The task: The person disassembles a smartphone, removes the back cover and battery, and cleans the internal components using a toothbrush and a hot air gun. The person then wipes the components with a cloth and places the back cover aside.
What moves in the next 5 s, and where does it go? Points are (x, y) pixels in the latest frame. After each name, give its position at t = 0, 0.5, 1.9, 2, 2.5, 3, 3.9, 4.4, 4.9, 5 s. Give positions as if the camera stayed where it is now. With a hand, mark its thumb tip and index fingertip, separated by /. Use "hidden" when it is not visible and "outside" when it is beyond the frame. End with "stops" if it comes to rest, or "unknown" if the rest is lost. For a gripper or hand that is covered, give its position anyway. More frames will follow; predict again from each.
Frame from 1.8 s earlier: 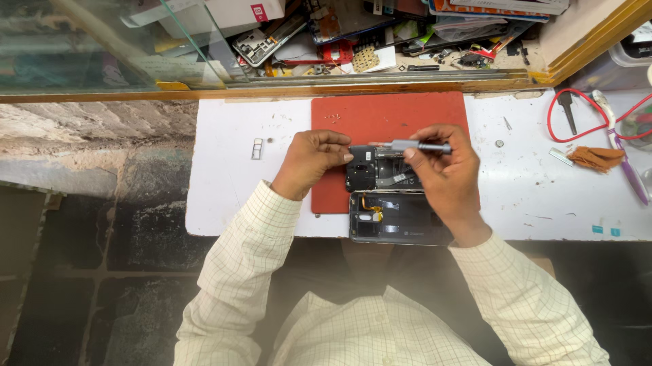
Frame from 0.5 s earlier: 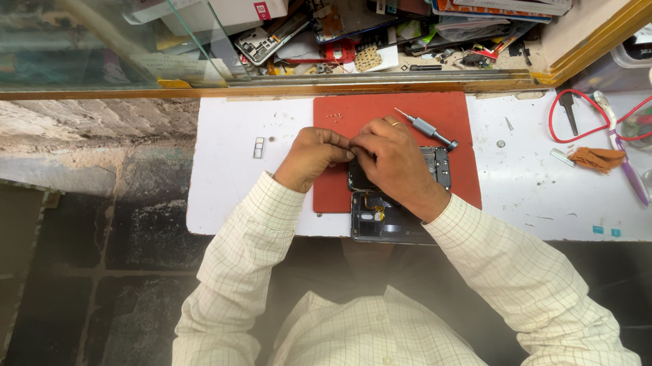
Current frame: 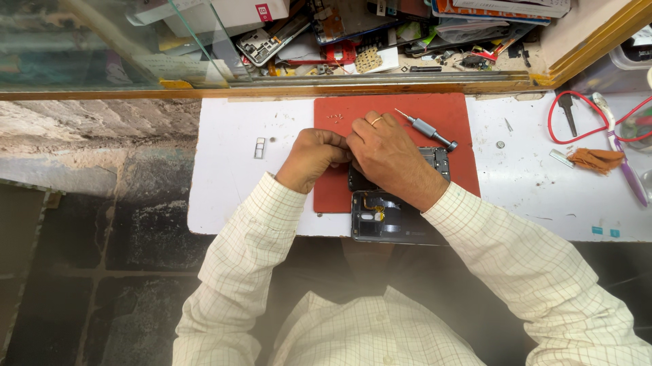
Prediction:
opened smartphone body: (413, 168) (407, 170) (402, 170) (402, 170) (408, 168) (405, 168) (397, 172) (398, 173) (401, 168) (403, 168)
black motherboard cover plate: (359, 179) (362, 174) (364, 171) (364, 171) (360, 178) (360, 178) (365, 165) (365, 166) (364, 169) (362, 174)
right hand: (357, 150)/(361, 150) (367, 148)/(364, 135) (364, 147)/(364, 132) (361, 148)/(361, 135) (359, 150)/(345, 139) (355, 156)/(346, 151) (372, 143)/(368, 131) (373, 147)/(367, 136) (370, 154)/(364, 143) (367, 159)/(361, 150)

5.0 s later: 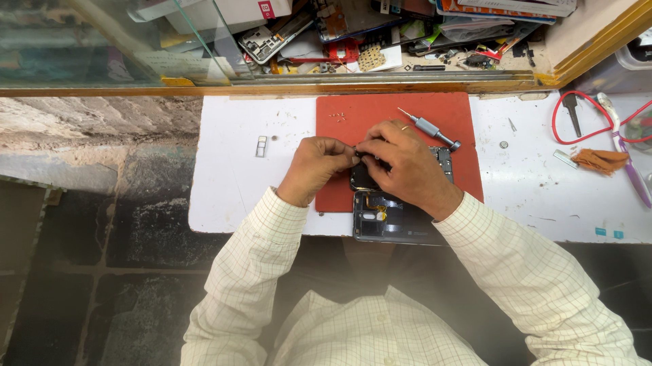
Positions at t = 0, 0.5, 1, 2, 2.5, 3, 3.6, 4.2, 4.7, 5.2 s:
left hand: (352, 159)/(354, 157) (351, 158)/(353, 157) (351, 161)/(355, 158) (352, 160)/(355, 158) (352, 159)/(355, 158) (352, 160)/(353, 157) (352, 160)/(352, 158) (352, 163)/(354, 162) (349, 182)/(348, 161) (351, 180)/(341, 157)
right hand: (367, 161)/(362, 151) (364, 163)/(360, 159) (362, 159)/(368, 153) (362, 160)/(363, 157) (364, 160)/(366, 155) (367, 144)/(373, 140) (361, 108)/(358, 107) (377, 163)/(370, 140) stops

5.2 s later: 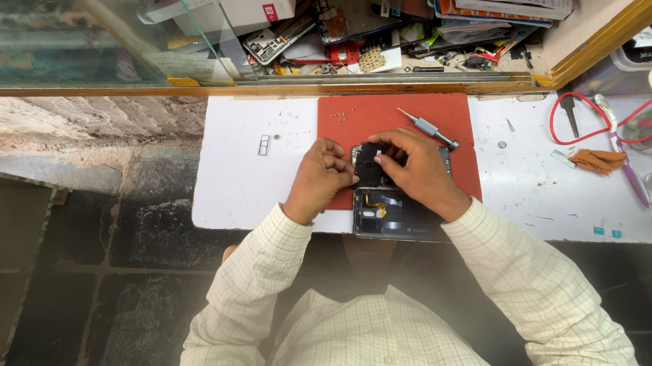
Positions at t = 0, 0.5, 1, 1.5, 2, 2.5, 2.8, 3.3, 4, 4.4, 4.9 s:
grey precision screwdriver: (428, 127) (428, 127) (428, 127) (428, 127) (428, 127) (429, 127) (430, 128) (431, 128) (508, 158) (507, 167) (507, 167)
opened smartphone body: (399, 169) (413, 164) (413, 164) (412, 164) (410, 164) (396, 168) (398, 168) (399, 187) stops
patterned phone back cover: (403, 215) (403, 215) (403, 215) (403, 215) (403, 215) (403, 215) (403, 215) (403, 215) (412, 230) (411, 235) (414, 225)
left hand: (353, 177)/(344, 154) (352, 177)/(339, 150) (350, 177)/(339, 149) (350, 174)/(337, 148) (352, 174)/(336, 149) (347, 173)/(337, 151) (348, 173)/(338, 152) (346, 170)/(339, 157) (364, 256)/(355, 189) (363, 247)/(361, 211) (373, 216)/(360, 198)
right hand: (376, 161)/(371, 141) (368, 178)/(361, 169) (359, 179)/(354, 172) (355, 178)/(351, 170) (361, 183)/(357, 172) (357, 105)/(352, 94) (371, 105)/(368, 95) (448, 145)/(453, 132) (517, 179)/(521, 183) (504, 179)/(519, 177) (436, 218)/(434, 196)

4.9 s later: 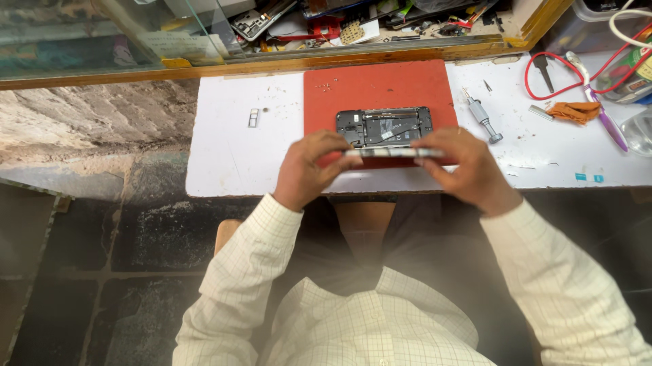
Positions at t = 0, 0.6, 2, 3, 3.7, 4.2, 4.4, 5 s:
patterned phone back cover: (392, 154) (381, 120) (379, 121) (373, 123) (381, 116) (383, 115) stops
left hand: (358, 162)/(346, 149) (352, 159)/(343, 101) (348, 151)/(341, 117) (349, 147)/(342, 120) (348, 134)/(337, 109) (342, 141)/(324, 136) (341, 152)/(336, 137) (341, 147)/(338, 138)
right hand: (418, 164)/(414, 142) (399, 104)/(406, 93) (399, 141)/(396, 112) (370, 137)/(377, 136) (365, 146)/(371, 140) (361, 144)/(365, 138) stops

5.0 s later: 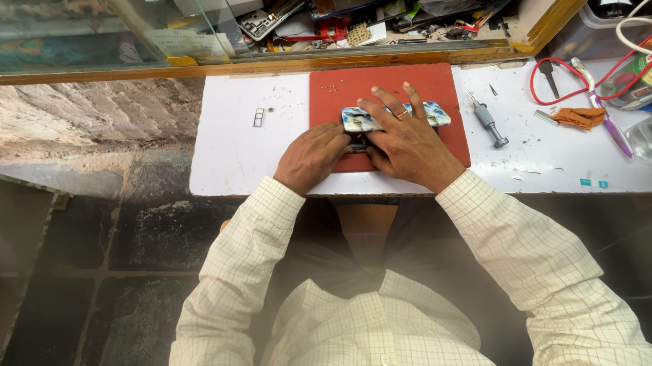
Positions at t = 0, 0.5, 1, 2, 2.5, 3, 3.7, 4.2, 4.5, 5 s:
small flat metal pry blade: (546, 118) (546, 118) (546, 118) (468, 149) (429, 164) (363, 149) stops
right hand: (369, 148)/(372, 142) (367, 143)/(372, 140) (367, 151)/(376, 144) (511, 196)/(518, 176) (438, 172)/(437, 161) (377, 152)/(373, 149) stops

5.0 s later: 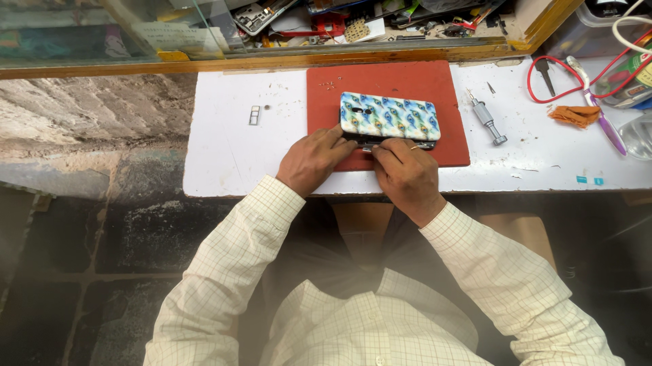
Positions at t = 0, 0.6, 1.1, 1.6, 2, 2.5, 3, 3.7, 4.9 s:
opened smartphone body: (375, 141) (375, 141) (375, 141) (375, 141) (375, 141) (375, 141) (375, 141) (388, 128) (397, 157)
patterned phone back cover: (389, 116) (389, 114) (391, 111) (384, 105) (375, 85) (266, 131) (231, 132) stops
black motherboard cover plate: hidden hidden hidden hidden (345, 61) (266, 97) (229, 104) stops
small flat metal pry blade: (366, 149) (384, 139) (529, 105) (535, 110) stops
left hand: (340, 150)/(349, 142) (339, 146)/(348, 138) (332, 142)/(350, 125) (334, 139)/(350, 121) (348, 89)/(352, 67) (256, 98)/(207, 65) (219, 107)/(202, 89) (334, 141)/(313, 126) (372, 142)/(362, 120)
right hand: (377, 152)/(375, 150) (393, 143)/(395, 141) (537, 117)/(534, 109) (403, 129)/(402, 108) (401, 111)/(399, 98) (282, 146)/(284, 154) (364, 120)/(363, 113) (392, 159)/(396, 98) (397, 136)/(396, 127)

